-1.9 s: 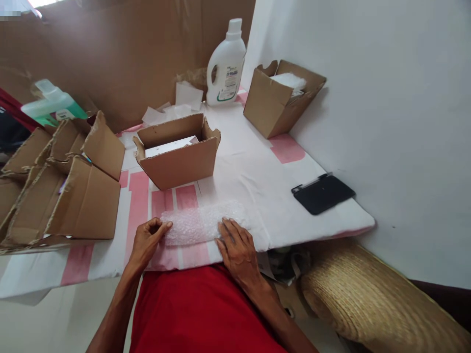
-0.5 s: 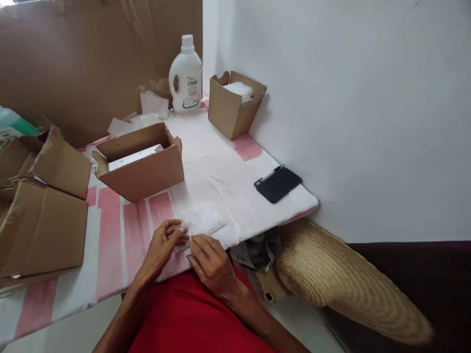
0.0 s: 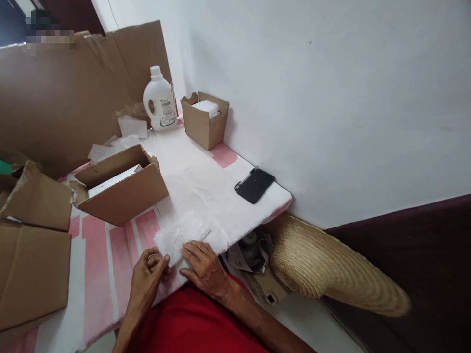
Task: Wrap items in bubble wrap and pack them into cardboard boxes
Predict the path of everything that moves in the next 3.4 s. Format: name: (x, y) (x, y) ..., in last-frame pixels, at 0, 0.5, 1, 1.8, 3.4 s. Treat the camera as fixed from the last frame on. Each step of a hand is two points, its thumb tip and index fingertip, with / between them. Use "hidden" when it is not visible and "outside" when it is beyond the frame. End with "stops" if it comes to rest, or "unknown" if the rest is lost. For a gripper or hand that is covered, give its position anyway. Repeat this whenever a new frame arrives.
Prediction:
bubble wrap sheet: (180, 235) (187, 224) (173, 231) (140, 180) (239, 127)
cardboard box with white carton: (121, 188) (121, 188) (121, 188) (121, 188) (145, 179)
left hand: (170, 254)/(160, 251) (189, 236)/(186, 237) (159, 232)/(160, 225) (114, 185)/(119, 174) (122, 196)/(112, 183)
right hand: (179, 269)/(179, 250) (196, 236)/(197, 242) (179, 238)/(176, 228) (129, 174)/(130, 167) unknown

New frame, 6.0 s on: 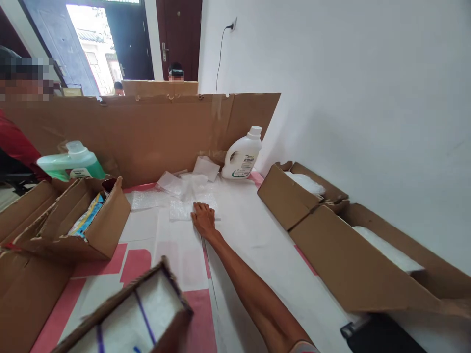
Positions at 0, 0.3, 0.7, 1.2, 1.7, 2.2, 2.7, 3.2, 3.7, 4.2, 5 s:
cardboard box with purple-white packs: hidden (159, 269) (166, 245) stops
bubble wrap sheet: (188, 209) (187, 194) (250, 175) outside outside outside outside outside outside outside outside
right hand: (194, 213)/(192, 205) (199, 197)/(196, 199) (256, 183)/(248, 191) outside outside/(247, 332) outside outside/(156, 350) outside/(233, 346) outside outside outside

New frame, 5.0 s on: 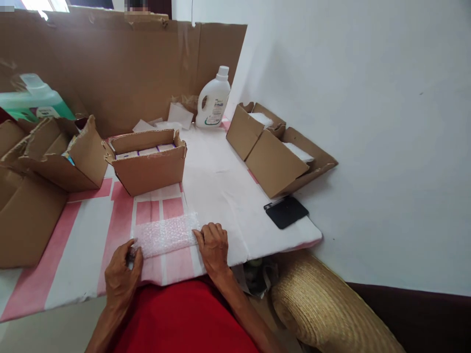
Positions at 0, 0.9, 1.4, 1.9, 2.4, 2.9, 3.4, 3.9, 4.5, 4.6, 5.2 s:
bubble wrap sheet: (166, 235) (164, 236) (164, 237) (166, 236) (168, 232) (168, 232) (181, 228) (179, 232) (182, 231) (184, 229) (196, 231)
left hand: (139, 250)/(134, 241) (153, 260)/(172, 246) (130, 243)/(129, 229) (140, 231)/(135, 230) (143, 228)/(136, 235) (149, 243)/(140, 245) (179, 234)/(178, 234) (164, 238)/(161, 237) (185, 232)/(178, 241) (186, 230)/(183, 236) (194, 245)/(201, 225)
right hand: (195, 229)/(200, 236) (190, 239)/(186, 235) (175, 253)/(168, 243) (174, 256)/(162, 244) (178, 254)/(169, 242) (172, 256)/(162, 243) (175, 259)/(167, 248) (177, 251)/(176, 237) (185, 249)/(182, 245) (190, 243)/(187, 246) (207, 235)/(207, 225)

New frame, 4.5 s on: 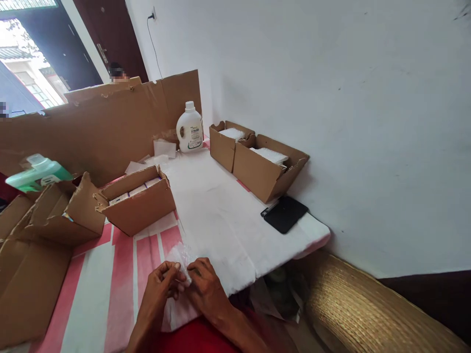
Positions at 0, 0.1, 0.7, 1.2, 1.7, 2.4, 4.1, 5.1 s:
cardboard box with purple-white packs: (138, 201) (138, 201) (138, 201) (138, 201) (138, 201) (138, 201) (181, 185) (245, 185)
bubble wrap sheet: (180, 264) (181, 261) (196, 260) (192, 257) (182, 245) (151, 195) (238, 167) (238, 167)
left hand: (179, 264)/(177, 275) (180, 262)/(180, 268) (198, 276)/(199, 252) (184, 260)/(186, 243) (164, 240)/(165, 238) (128, 192)/(136, 202) (163, 193)/(160, 189) (218, 179)/(213, 171)
right hand: (187, 283)/(183, 279) (192, 275)/(188, 279) (206, 262)/(204, 251) (199, 252)/(198, 251) (172, 233)/(179, 232) (141, 185)/(141, 184) (206, 207)/(215, 189) unknown

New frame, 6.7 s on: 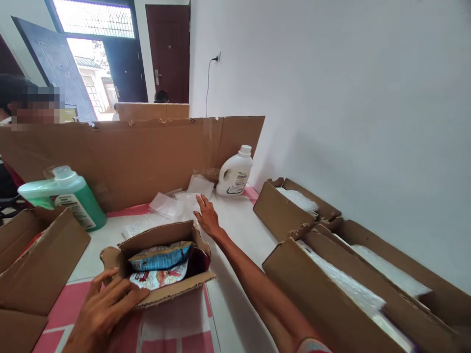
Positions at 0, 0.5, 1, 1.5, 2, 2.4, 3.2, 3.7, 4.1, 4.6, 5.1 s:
bubble wrap sheet: (191, 208) (192, 207) (319, 247) hidden hidden outside outside outside outside outside outside
left hand: (132, 301)/(145, 292) (136, 300)/(150, 291) (156, 336)/(153, 298) outside outside outside outside outside outside outside outside
right hand: (197, 213)/(196, 198) (203, 203)/(199, 205) (333, 220)/(313, 214) outside outside outside outside outside outside outside outside

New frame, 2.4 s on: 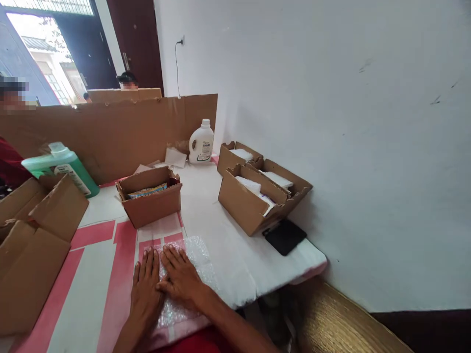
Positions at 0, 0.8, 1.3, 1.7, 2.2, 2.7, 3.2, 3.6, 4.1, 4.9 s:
bubble wrap sheet: (177, 282) (180, 302) (177, 280) (175, 277) (174, 276) (177, 278) (176, 275) (181, 274) (182, 272) (196, 266)
left hand: (161, 277)/(159, 257) (140, 339)/(162, 308) (147, 313)/(151, 306) (149, 295)/(147, 292) (154, 293)/(148, 273) (180, 314)/(187, 288) (180, 313)/(187, 288) (157, 287)/(156, 268) (158, 268)/(148, 271) (183, 267)/(172, 259)
right hand: (158, 287)/(162, 255) (218, 323)/(204, 288) (213, 287)/(208, 286) (208, 277)/(210, 282) (207, 275)/(212, 284) (216, 270)/(214, 270) (198, 296)/(194, 279) (186, 302)/(177, 287) (176, 319)/(173, 288) (183, 313)/(185, 290)

